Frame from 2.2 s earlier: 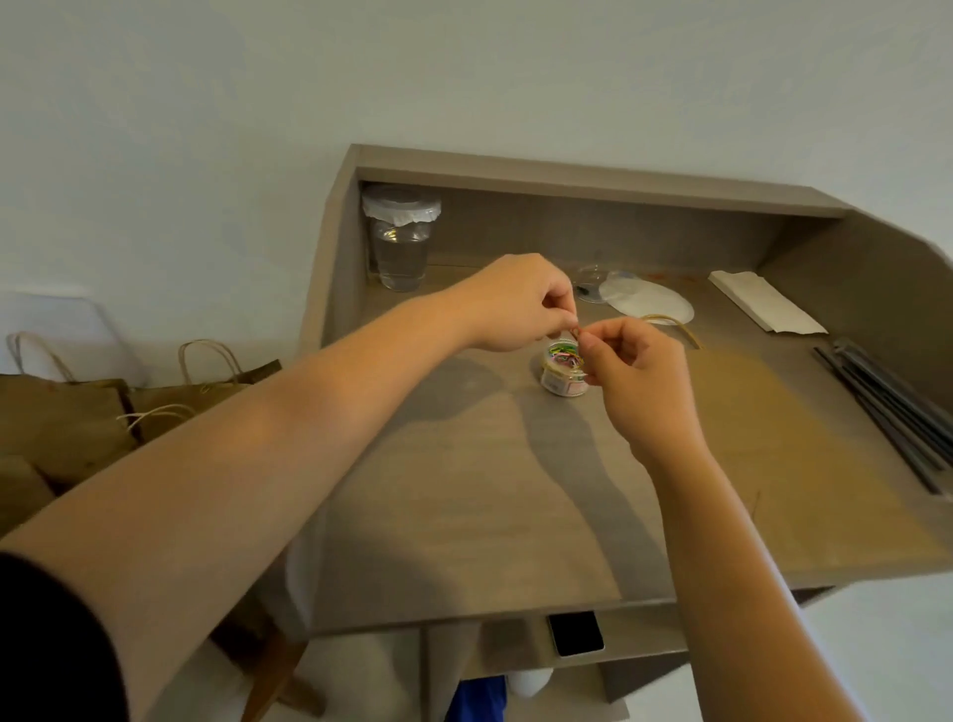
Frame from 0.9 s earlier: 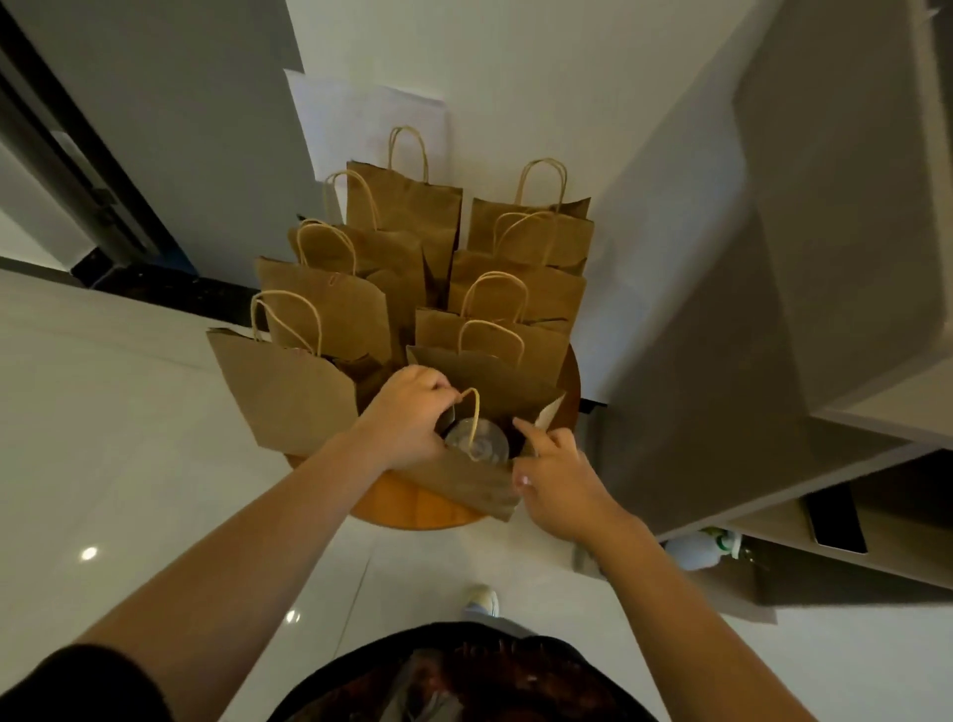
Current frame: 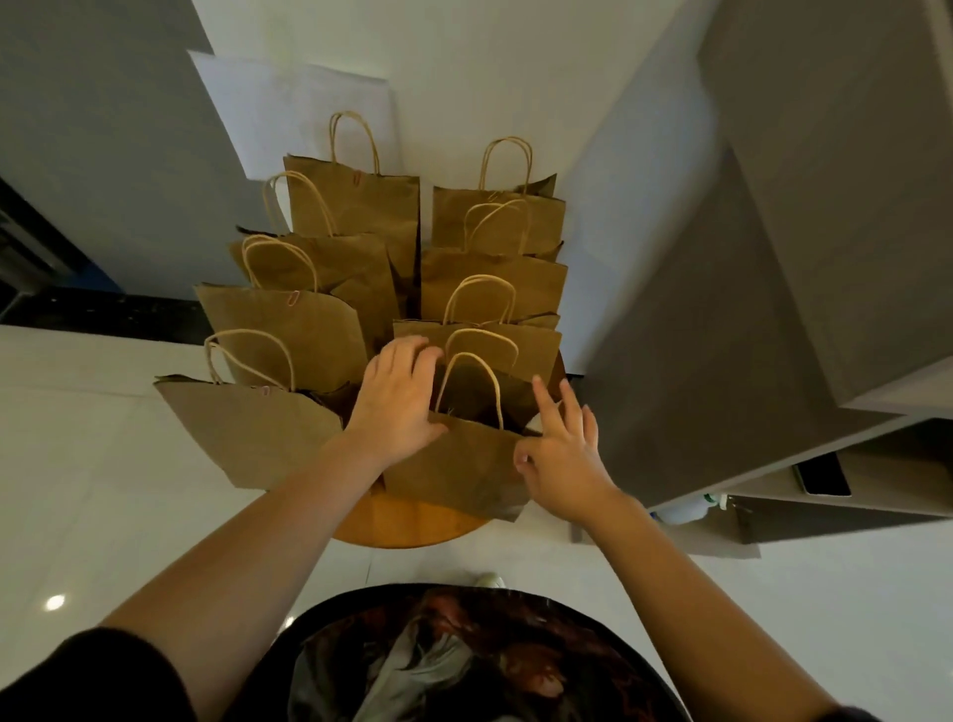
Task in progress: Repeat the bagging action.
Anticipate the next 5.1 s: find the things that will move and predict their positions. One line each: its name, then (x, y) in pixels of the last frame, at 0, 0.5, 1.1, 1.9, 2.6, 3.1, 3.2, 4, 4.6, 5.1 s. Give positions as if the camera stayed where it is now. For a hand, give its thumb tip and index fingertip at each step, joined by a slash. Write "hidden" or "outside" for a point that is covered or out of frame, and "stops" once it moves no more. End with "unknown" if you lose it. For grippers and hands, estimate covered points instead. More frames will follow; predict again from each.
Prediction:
brown paper bag with handles: (465, 454) (468, 448) (450, 455) (456, 466) (461, 465) (475, 434) (477, 431) (460, 447) (497, 462) (497, 462)
left hand: (451, 418)/(438, 343) (461, 409)/(451, 402) (467, 415)/(455, 425) (474, 411)/(461, 427) (475, 407)/(462, 426) (478, 362)/(478, 372) (473, 356)/(477, 363) (454, 393)/(455, 380) (623, 404)/(604, 416) outside
right hand: (510, 456)/(512, 470) (516, 411)/(509, 400) (470, 416)/(458, 414) (485, 400)/(471, 397) (482, 406)/(472, 406) (505, 362)/(496, 365) (508, 354)/(500, 358) (489, 402)/(483, 382) (618, 426)/(612, 407) outside

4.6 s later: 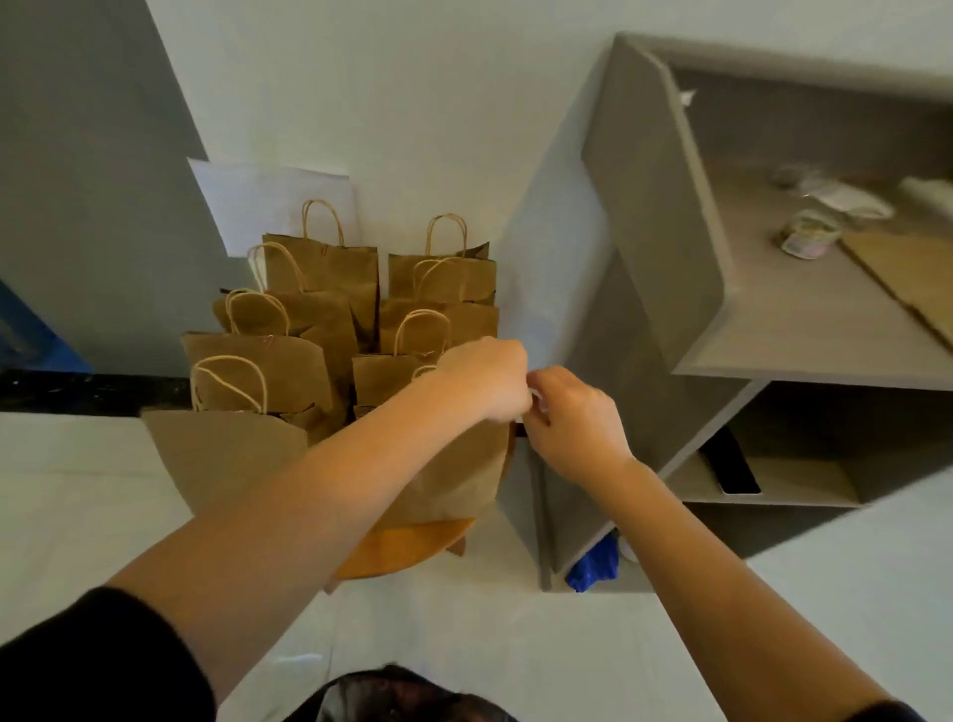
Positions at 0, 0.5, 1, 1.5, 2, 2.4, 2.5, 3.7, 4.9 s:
brown paper bag with handles: (911, 277) (911, 277) (880, 320) (844, 343) (849, 359) (778, 450) (744, 464) (635, 618) (603, 615)
left hand: (523, 381)/(510, 391) (920, 382)/(906, 391) outside/(921, 255) (909, 245)/(873, 244) outside outside outside (747, 685)/outside outside/(617, 683)
right hand: (521, 398)/(518, 388) outside/(950, 404) outside outside outside outside outside (772, 692)/(752, 672) (755, 635)/(748, 639)

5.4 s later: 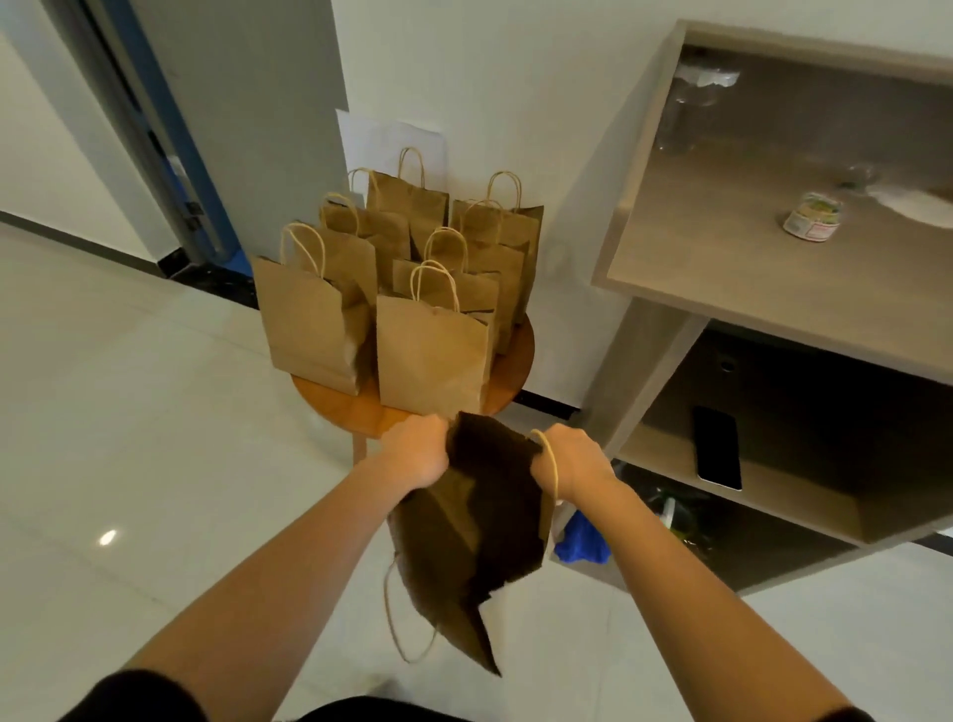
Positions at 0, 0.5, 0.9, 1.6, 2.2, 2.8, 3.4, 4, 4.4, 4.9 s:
brown paper bag with handles: (469, 529) (373, 407) (367, 382) (363, 392) (367, 391) (404, 381) (614, 293) (838, 89) (837, 115) (831, 122)
left hand: (437, 442)/(444, 446) (317, 349)/(319, 356) (319, 335)/(317, 346) (344, 313)/(326, 314) (353, 311)/(356, 322) (383, 303)/(366, 314) (613, 101)/(596, 133) outside outside outside
right hand: (540, 462)/(544, 472) (399, 340)/(403, 358) (378, 309)/(375, 325) (366, 323)/(372, 327) (392, 322)/(385, 333) (437, 298)/(432, 316) (772, 100)/(761, 145) outside outside outside

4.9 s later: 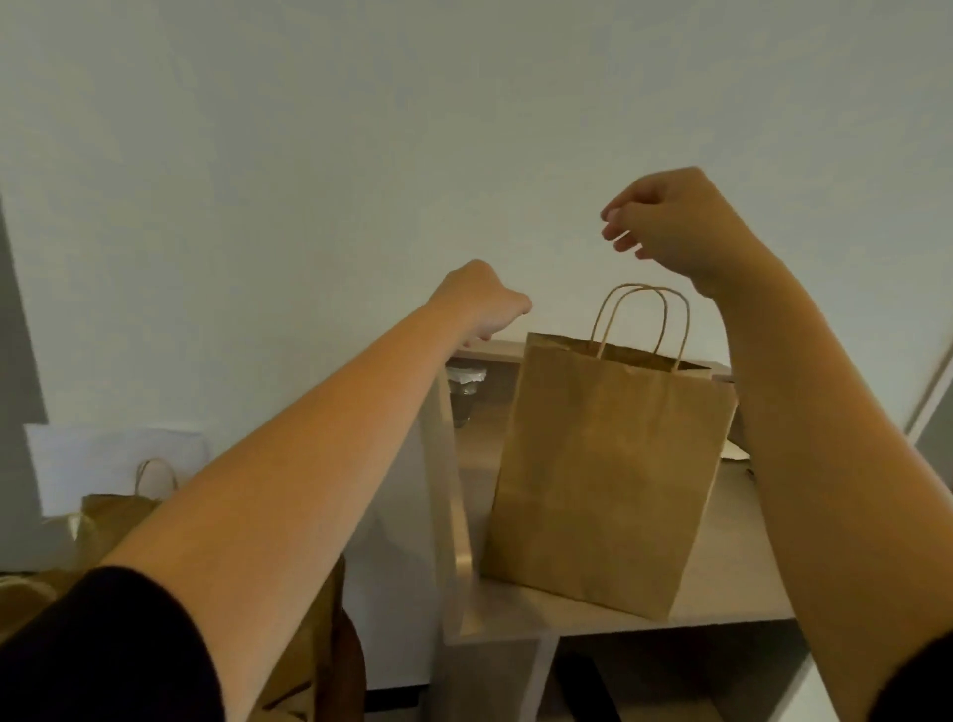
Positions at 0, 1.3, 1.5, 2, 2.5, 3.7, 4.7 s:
brown paper bag with handles: (6, 619) (6, 619) (6, 619) (6, 619) (6, 619) (6, 619) (128, 540)
brown paper bag with handles: (285, 532) (285, 532) (285, 532) (266, 540) (266, 514) (279, 498) (279, 498)
brown paper bag with handles: (137, 532) (137, 532) (137, 532) (165, 553) (174, 523) (169, 501) (169, 501)
left hand: (525, 299)/(505, 310) (130, 508)/(136, 509) (137, 499)/(128, 479) (172, 515)/(169, 519) (177, 485)/(179, 496) (144, 566)/(156, 556) (160, 523)/(157, 529)
right hand: (617, 207)/(596, 215) (257, 484)/(269, 480) (260, 493)/(302, 452) (267, 515)/(266, 498) (268, 489)/(273, 481) (222, 537)/(244, 531) (244, 522)/(241, 527)

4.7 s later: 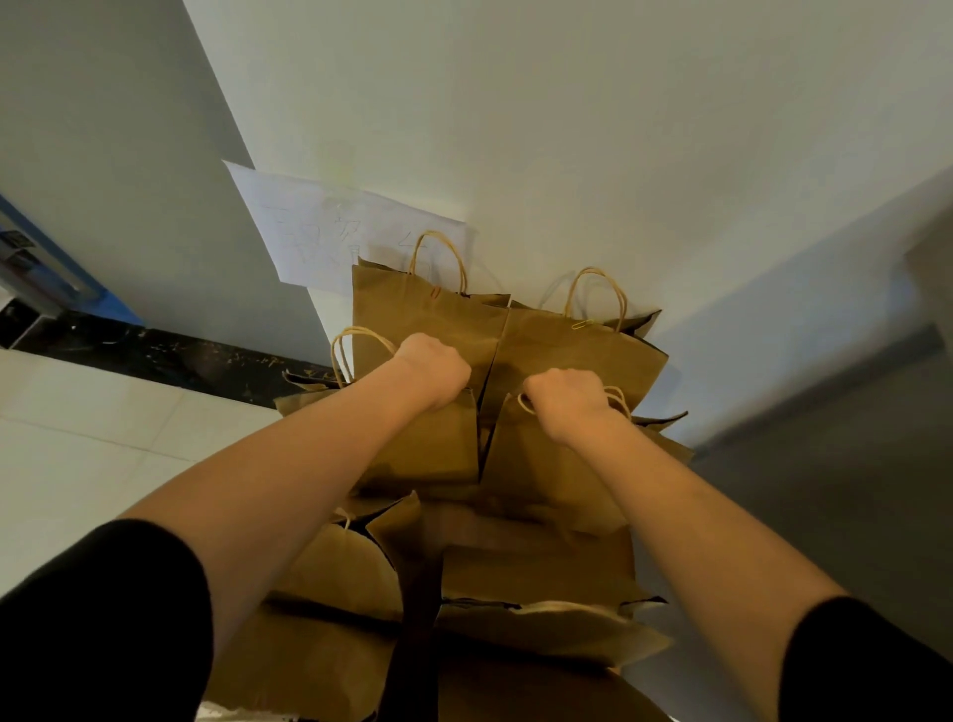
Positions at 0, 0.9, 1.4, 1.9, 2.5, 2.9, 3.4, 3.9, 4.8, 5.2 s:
brown paper bag with handles: (543, 692) (543, 692) (543, 692) (543, 692) (543, 692) (543, 692) (543, 692) (543, 692) (521, 653) (506, 642)
brown paper bag with handles: (305, 670) (305, 670) (305, 670) (305, 670) (305, 670) (305, 670) (305, 670) (305, 670) (327, 615) (339, 596)
brown paper bag with handles: (543, 607) (543, 607) (543, 607) (522, 589) (528, 577) (530, 520) (527, 542) (542, 532) stops
brown paper bag with handles: (343, 573) (343, 573) (343, 573) (335, 563) (348, 541) (370, 488) (363, 517) (347, 499) stops
brown paper bag with handles: (558, 469) (543, 440) (568, 430) stops
brown paper bag with handles: (417, 444) (414, 417) (377, 396) stops
left hand: (433, 375)/(431, 386) (436, 353)/(436, 360) (450, 456)/(461, 427) (354, 552)/(376, 526) (363, 463)/(370, 471) (397, 413)/(405, 417) (412, 454)/(428, 432) outside (340, 601)/(342, 603) (367, 561)/(375, 559)
right hand: (543, 399)/(535, 400) (526, 374)/(525, 352) (498, 501)/(499, 480) (523, 627)/(518, 599) (536, 515)/(536, 544) (540, 449)/(542, 473) (535, 476)/(542, 481) outside (534, 623)/(531, 624) (512, 595)/(506, 593)

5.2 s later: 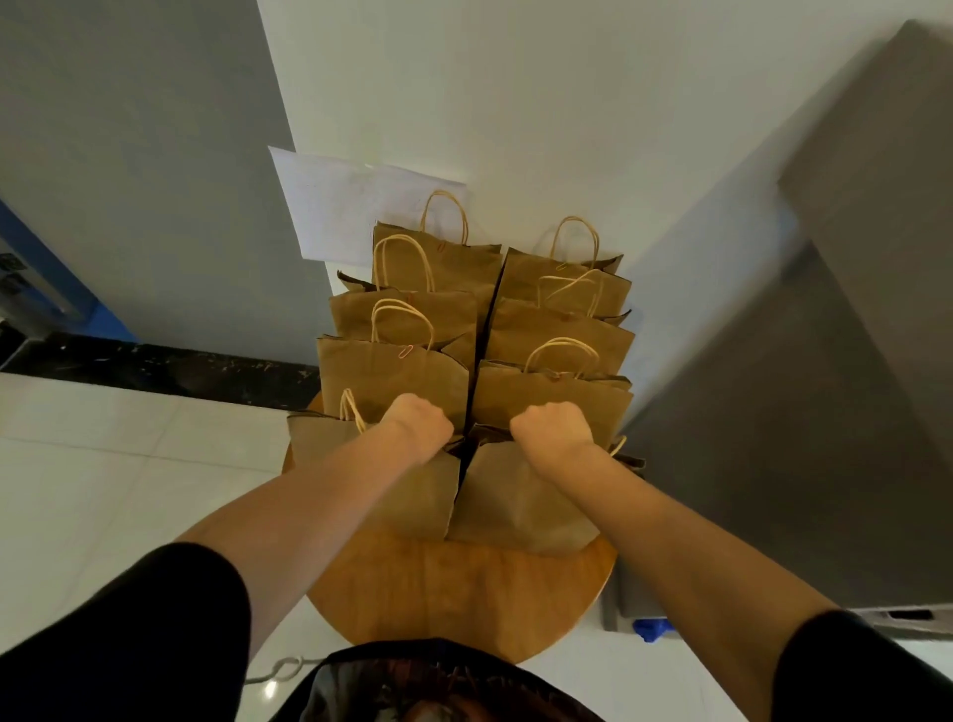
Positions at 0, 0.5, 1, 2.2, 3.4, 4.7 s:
brown paper bag with handles: hidden outside outside outside (481, 643) outside
brown paper bag with handles: (529, 499) (569, 532) stops
brown paper bag with handles: (387, 488) (363, 469) stops
left hand: (419, 430)/(422, 435) (525, 477)/(508, 469) outside outside (376, 658)/(388, 675) outside
right hand: (534, 431)/(529, 435) (585, 434)/(593, 434) outside outside (557, 644)/(558, 608) outside

